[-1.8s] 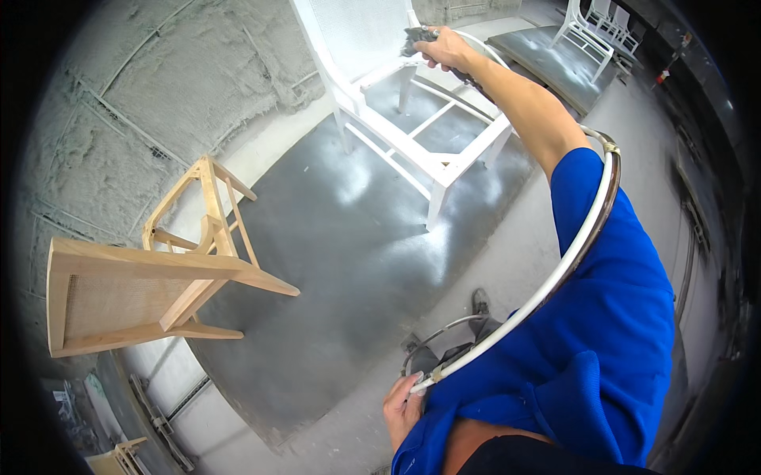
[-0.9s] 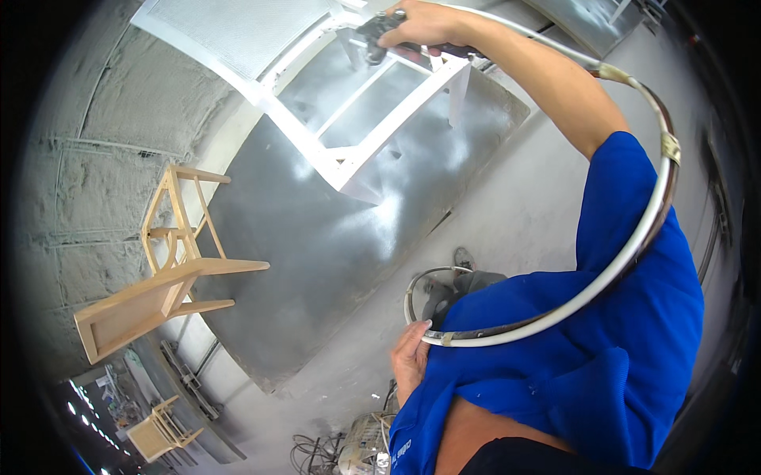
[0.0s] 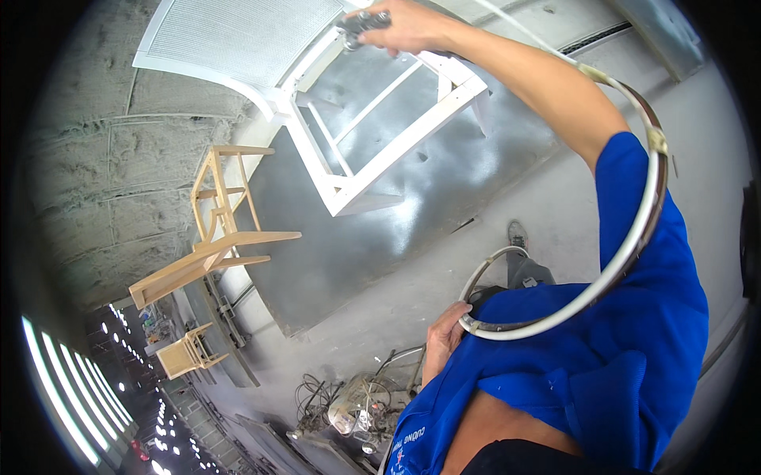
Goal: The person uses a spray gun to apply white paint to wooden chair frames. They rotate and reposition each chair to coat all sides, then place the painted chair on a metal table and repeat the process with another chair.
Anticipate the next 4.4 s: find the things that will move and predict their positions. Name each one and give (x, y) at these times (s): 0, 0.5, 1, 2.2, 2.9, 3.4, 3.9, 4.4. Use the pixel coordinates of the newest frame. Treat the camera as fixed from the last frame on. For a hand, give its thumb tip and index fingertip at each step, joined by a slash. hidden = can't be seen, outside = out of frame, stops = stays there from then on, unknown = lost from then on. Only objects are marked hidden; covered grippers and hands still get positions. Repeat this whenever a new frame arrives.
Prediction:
metal spray gun: (363, 25) (366, 63) (339, 133) (299, 84) (342, 71) (306, 112) (236, 219) (236, 82)
white and brown spray hose: (630, 249) (678, 275) (540, 465) (337, 444) (410, 257) (296, 411) (263, 437) (291, 371)
left hand: (463, 317)/(466, 307) (482, 321)/(480, 305) (460, 323)/(459, 312) (369, 341)/(365, 332) (374, 334)/(370, 326) (370, 323)/(367, 314) (312, 337)/(310, 332) (316, 346)/(310, 337)
right hand: (360, 40)/(359, 33) (376, 88)/(357, 81) (351, 149)/(386, 136) (303, 94)/(305, 86) (344, 79)/(339, 70) (275, 81)/(276, 74) (246, 236)/(240, 193) (237, 87)/(228, 74)

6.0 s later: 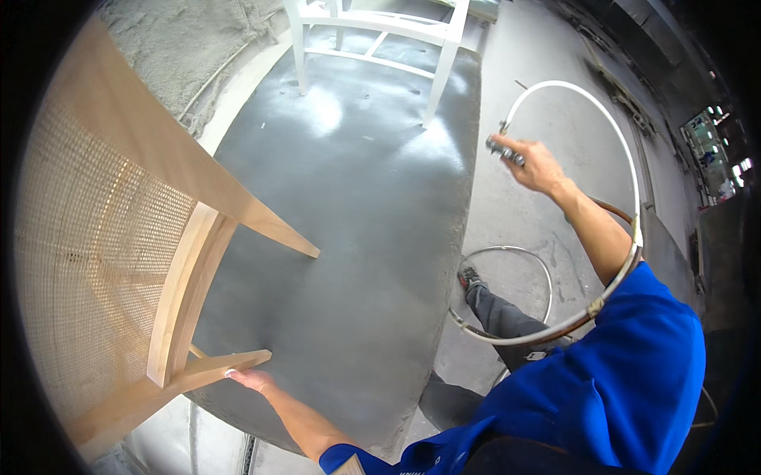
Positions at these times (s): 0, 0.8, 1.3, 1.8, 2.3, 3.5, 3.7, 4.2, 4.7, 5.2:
metal spray gun: (504, 151) (357, 130) (197, 276) (256, 300) (196, 295) (251, 198) (232, 213) (173, 259) (160, 259) (163, 224)
wooden chair frame with cane back: (184, 279) (91, 275) (84, 294) (87, 276) (89, 246) (103, 208) (96, 203) (82, 224) (75, 230) (80, 201)
white and brown spray hose: (618, 279) (522, 241) (363, 339) (414, 366) (385, 341) (389, 334) (409, 319) (359, 344) (365, 344) (420, 354)
left hand: (221, 373)/(223, 359) (175, 399)/(178, 397) (127, 345)/(124, 356) (101, 326)/(102, 342) (97, 336)/(97, 343) (90, 332)/(91, 336) (94, 333)/(90, 336) (123, 344)/(108, 348) (131, 336)/(117, 341) (111, 306)/(102, 309)
right hand: (505, 153)/(490, 130) (354, 146)/(349, 125) (191, 276)/(193, 274) (244, 306)/(248, 289) (194, 307)/(182, 285) (246, 208)/(250, 188) (225, 224)/(220, 193) (170, 271)/(165, 245) (154, 264)/(155, 263) (165, 244)/(153, 200)

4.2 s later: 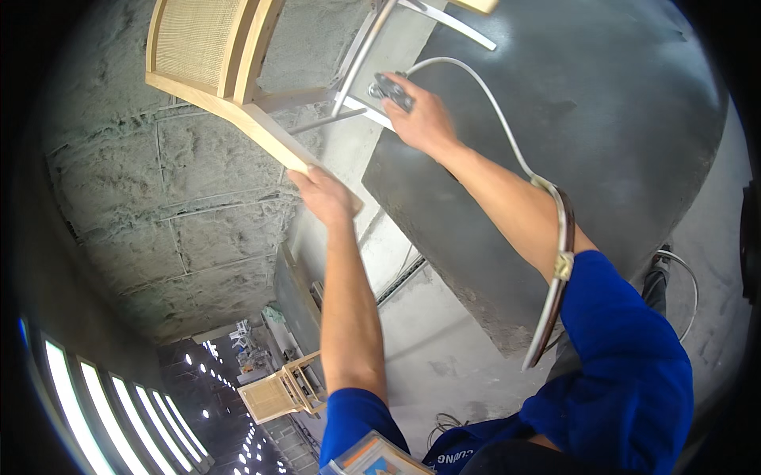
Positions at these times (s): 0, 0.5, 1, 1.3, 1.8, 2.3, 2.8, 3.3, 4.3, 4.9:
metal spray gun: (392, 91) (376, 90) (386, 49) (327, 73) (223, 49) outside outside hidden outside (617, 10)
wooden chair frame with cane back: (274, 59) (266, 63) (273, 40) (268, 32) (256, 20) (283, 24) (279, 28) (263, 34) (282, 27) (279, 11)
white and brown spray hose: (564, 249) (570, 254) (619, 310) (633, 287) (644, 299) (684, 168) (706, 132) (710, 87) (695, 163) (739, 247)
left hand: (310, 167)/(291, 170) (322, 160)/(304, 163) (306, 131)/(294, 135) (314, 134)/(292, 137) (339, 147)/(311, 153) (315, 176)/(296, 182) (296, 175)/(279, 181) (319, 194)/(298, 200) (312, 186)/(288, 190) (304, 162)/(287, 164)
right hand: (386, 103)/(384, 77) (367, 94)/(369, 94) (386, 71)/(370, 23) (329, 85)/(299, 50) (237, 60)/(216, 38) outside outside unknown

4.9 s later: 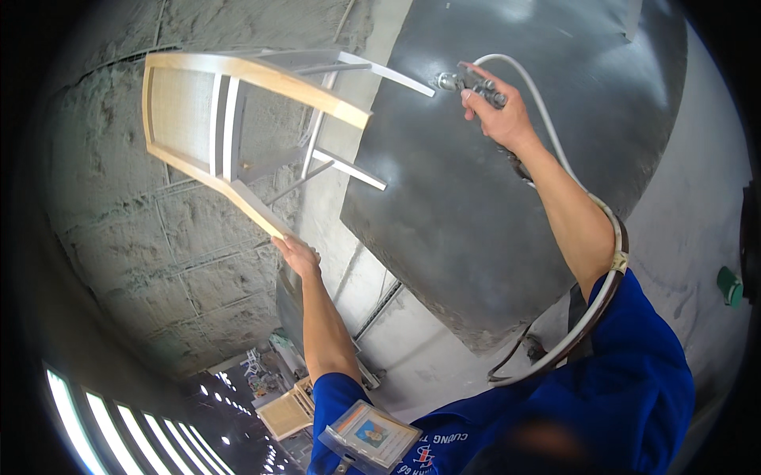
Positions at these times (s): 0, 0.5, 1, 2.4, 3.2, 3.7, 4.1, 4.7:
metal spray gun: (473, 84) (362, 187) (187, 159) (198, 256) (279, 224) (236, 220) (274, 289) hidden
wooden chair frame with cane back: (244, 125) (252, 117) (232, 121) (239, 151) (246, 143) (272, 142) (262, 161) (447, 108)
white and brown spray hose: (620, 255) (545, 320) (455, 360) outside (282, 362) (266, 413) (328, 449) hidden
left hand: (284, 238)/(274, 237) (317, 222)/(294, 227) (341, 212)/(315, 217) (350, 171)/(343, 165) (336, 164)/(332, 156) (355, 156)/(345, 153) (399, 182)/(386, 176) (493, 206)/(482, 208)
right hand: (464, 95)/(461, 68) (368, 200)/(344, 168) (186, 170)/(158, 144) (204, 261)/(194, 251) (285, 231)/(284, 218) (244, 224)/(232, 215) (288, 298)/(265, 277) unknown

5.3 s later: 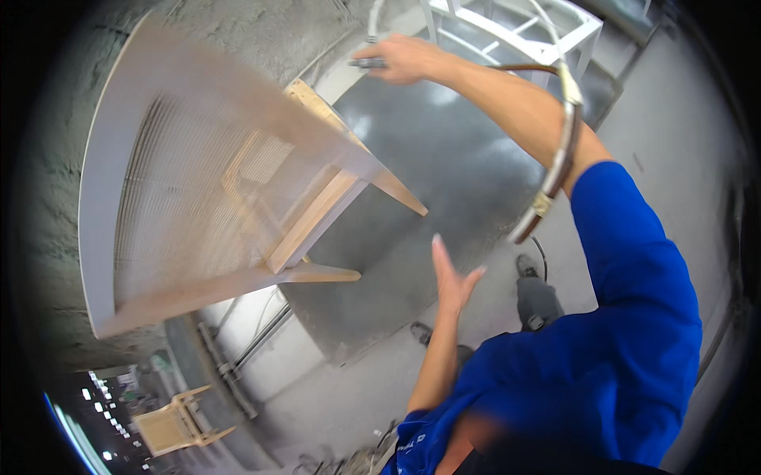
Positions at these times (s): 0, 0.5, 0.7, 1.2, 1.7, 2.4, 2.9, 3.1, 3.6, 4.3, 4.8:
metal spray gun: (370, 61) (432, 71) (498, 97) (370, 50) (526, 140) (513, 259) (538, 287) (573, 365) hidden hidden outside
white and brown spray hose: (565, 148) (630, 165) (676, 167) (584, 183) (642, 287) (517, 404) (502, 452) (487, 464) outside outside outside
left hand: (479, 269)/(438, 242) (541, 287)/(535, 276) (578, 285)/(569, 271) (542, 328)/(535, 319) (538, 351)/(534, 339) (449, 430)/(447, 423) (419, 424)/(421, 418) (396, 404)/(397, 401) (336, 444)/(336, 441) (353, 459)/(354, 459) (364, 454)/(366, 452)
right hand: (372, 75)/(355, 62) (434, 83)/(411, 71) (505, 109)/(475, 99) (369, 59)/(360, 47) (527, 134)/(519, 139) (506, 262)/(509, 251) (548, 302)/(549, 261) (583, 387)/(588, 343) unknown

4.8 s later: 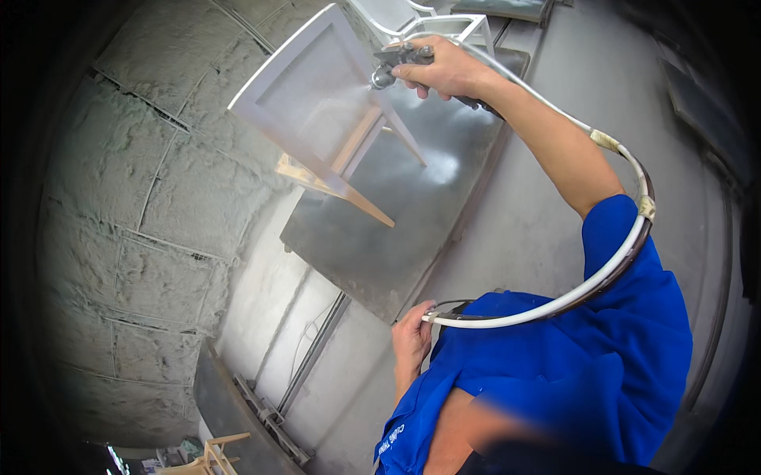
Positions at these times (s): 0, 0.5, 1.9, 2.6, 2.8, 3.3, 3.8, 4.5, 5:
metal spray gun: (402, 62) (407, 94) (457, 187) (463, 159) (436, 143) (465, 182) (465, 200) (390, 153) (393, 260)
white and brown spray hose: (618, 261) (607, 249) (512, 287) (529, 274) (539, 228) (568, 244) (527, 307) (468, 340) (450, 362)
left hand: (430, 314)/(431, 303) (440, 310)/(439, 296) (426, 350)/(421, 340) (421, 333)/(421, 321) (460, 296)/(461, 288) (467, 296)/(468, 285) (441, 358)/(441, 345) (359, 353)/(355, 342) (330, 350)/(326, 341)
right hand: (398, 68)/(388, 50) (406, 104)/(392, 90) (452, 190)/(456, 183) (457, 157)/(455, 162) (433, 142)/(434, 149) (462, 181)/(460, 182) (458, 200)/(461, 194) (381, 168)/(392, 144) (399, 275)/(386, 256)

